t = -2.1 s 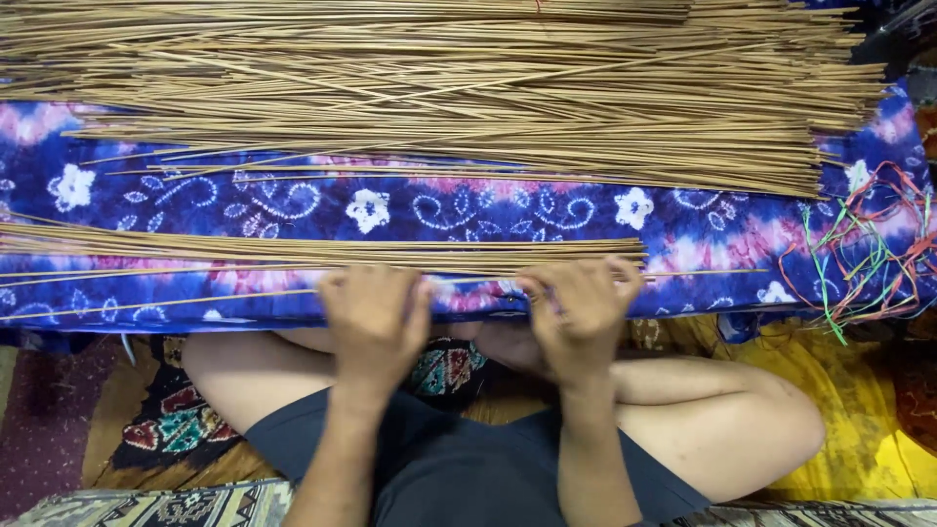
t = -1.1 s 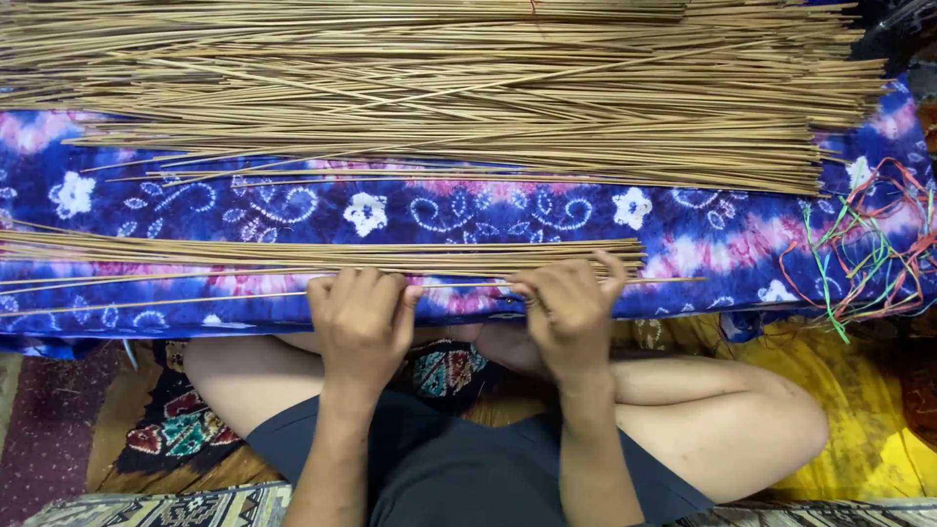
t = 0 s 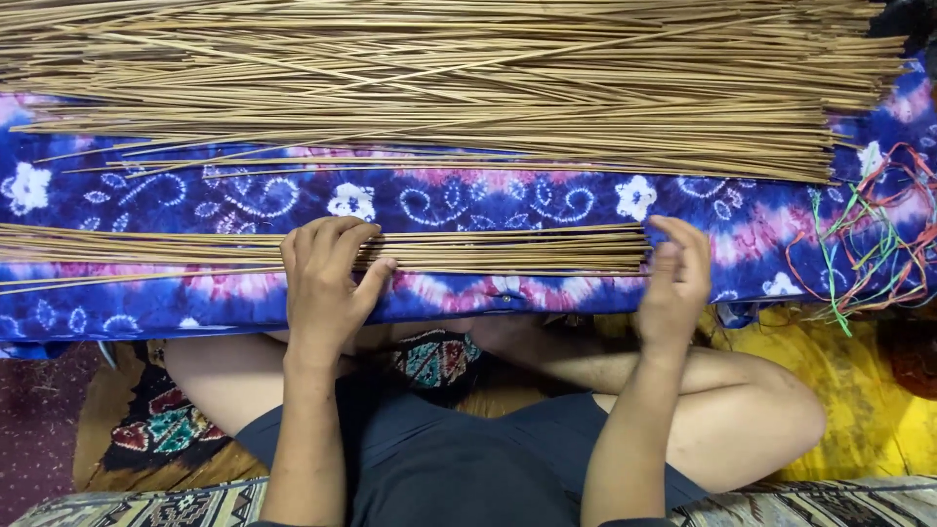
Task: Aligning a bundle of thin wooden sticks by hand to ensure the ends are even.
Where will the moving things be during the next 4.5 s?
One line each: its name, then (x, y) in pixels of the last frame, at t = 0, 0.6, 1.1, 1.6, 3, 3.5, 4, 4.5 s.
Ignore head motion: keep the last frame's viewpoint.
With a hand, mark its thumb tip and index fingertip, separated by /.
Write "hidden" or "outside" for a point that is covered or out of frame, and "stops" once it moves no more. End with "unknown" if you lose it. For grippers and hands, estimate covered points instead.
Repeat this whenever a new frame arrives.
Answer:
single thin wooden stick: hidden hidden hidden hidden (370, 194) (374, 246) (412, 275) (406, 272)
left hand: (398, 258)/(378, 229) (405, 268)/(386, 236) (398, 260)/(376, 241) (399, 260)/(378, 237) (292, 216)/(285, 216) (336, 252)/(325, 262) (359, 268)/(348, 285) (322, 267)/(314, 279)
right hand: (666, 245)/(651, 223) (617, 240)/(617, 210) (591, 251)/(595, 233) (598, 246)/(595, 229) (605, 186)/(604, 190) (582, 232)/(574, 231) (580, 248)/(574, 249) (584, 255)/(585, 257)

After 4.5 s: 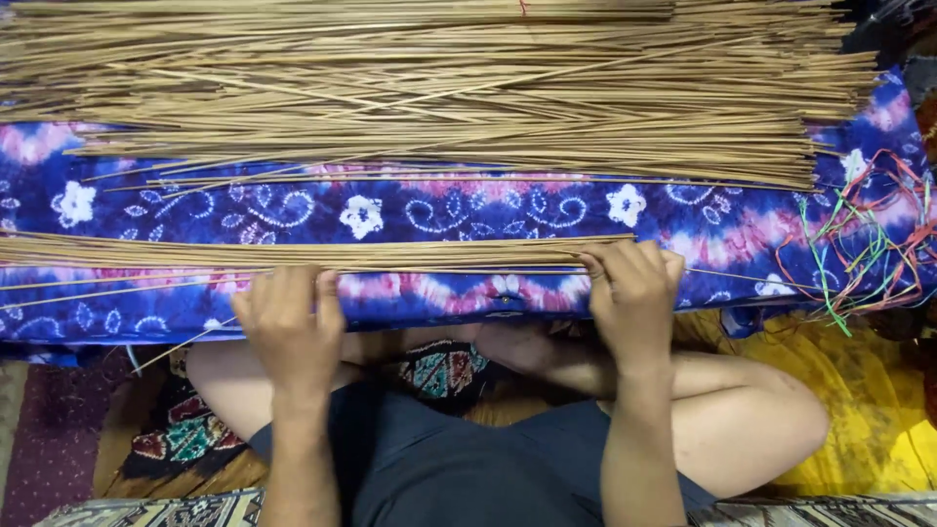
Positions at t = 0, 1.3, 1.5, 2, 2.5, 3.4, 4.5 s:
single thin wooden stick: (410, 272) (413, 280) (405, 287) (392, 278) (367, 286) (382, 273) (386, 307)
left hand: (332, 268)/(325, 280) (385, 282)/(377, 282) (377, 288)/(364, 298) (321, 279)/(311, 290) (352, 286)/(343, 291) (328, 282)/(318, 291) (410, 298)/(400, 313)
right hand: (579, 255)/(580, 257) (565, 286)/(544, 283) (567, 279)/(550, 281) (562, 272)/(555, 275) (553, 282)/(546, 278) (568, 284)/(560, 283) (521, 289)/(523, 290)

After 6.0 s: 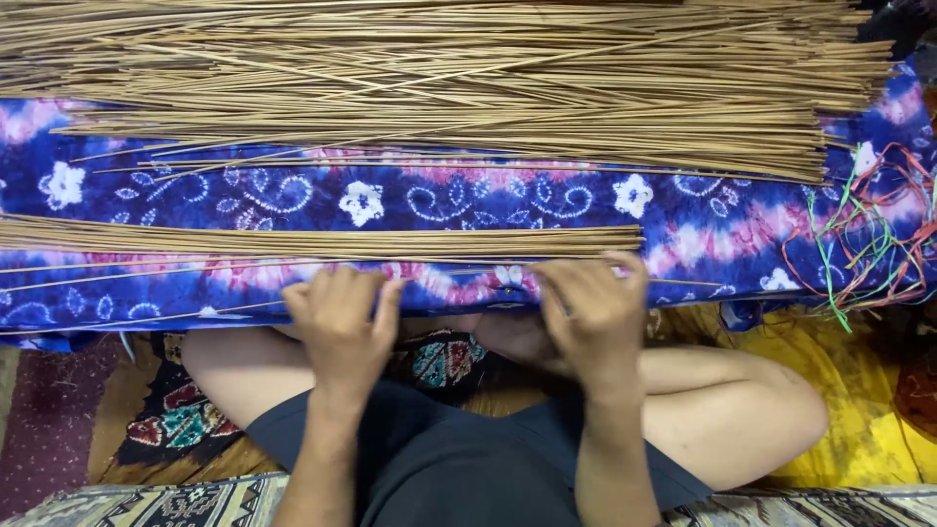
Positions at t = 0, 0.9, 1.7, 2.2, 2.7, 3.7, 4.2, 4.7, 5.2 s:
single thin wooden stick: (388, 283) (408, 262) (368, 297) (393, 286) (392, 279) (389, 269) (381, 275) (373, 263) hidden
left hand: (399, 277)/(385, 283) (328, 261)/(322, 269) (418, 290)/(412, 292) (391, 282)/(384, 290) (360, 278)/(360, 291) (322, 284)/(321, 293) (354, 285)/(351, 299) (338, 270)/(329, 272) (357, 246)/(342, 236)
right hand: (542, 280)/(535, 275) (591, 263)/(590, 262) (533, 286)/(529, 286) (541, 279)/(534, 284) (570, 273)/(563, 275) (618, 270)/(612, 272) (577, 272)/(562, 277) (590, 250)/(589, 250) (599, 242)/(601, 228)

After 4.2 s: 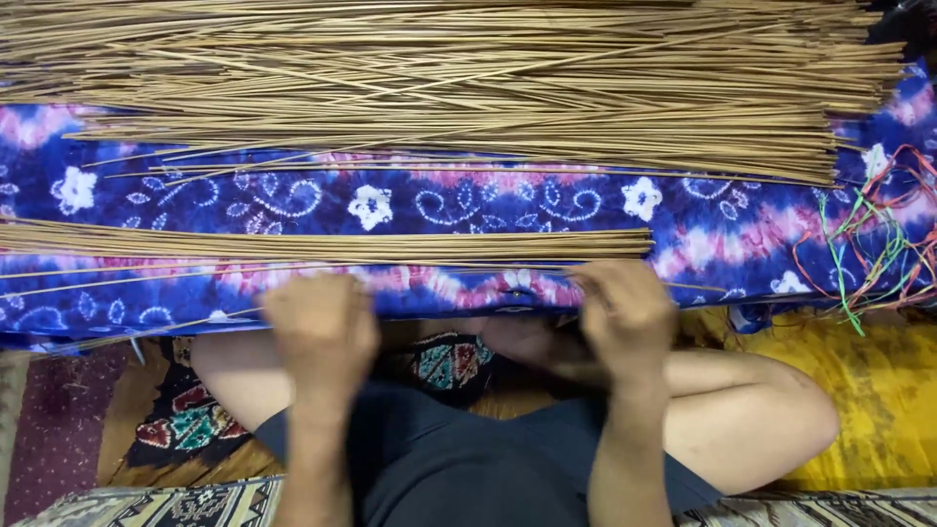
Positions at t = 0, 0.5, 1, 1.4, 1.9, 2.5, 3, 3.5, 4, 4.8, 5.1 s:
slim bundle of thin wooden sticks: (334, 246) (334, 246) (349, 244) (355, 241) (339, 247) (334, 253) (347, 246) (369, 234) (387, 235) (359, 240) (354, 239)
left hand: (361, 284)/(358, 297) (345, 268)/(336, 270) (364, 245)/(349, 234) (388, 262)/(361, 232) (386, 260)/(356, 239) (380, 260)/(353, 241) (383, 264)/(358, 238) (419, 263)/(405, 242) (481, 273)/(482, 249) (430, 259)/(416, 232) (434, 255)/(416, 231)
right hand: (584, 272)/(569, 277) (597, 250)/(597, 250) (606, 241)/(608, 228) (592, 251)/(605, 228) (604, 244)/(608, 221) (674, 245)/(646, 213) (669, 240)/(646, 197) (690, 220)/(639, 186) (702, 228)/(627, 200) (603, 251)/(606, 230) (601, 251)/(607, 230)

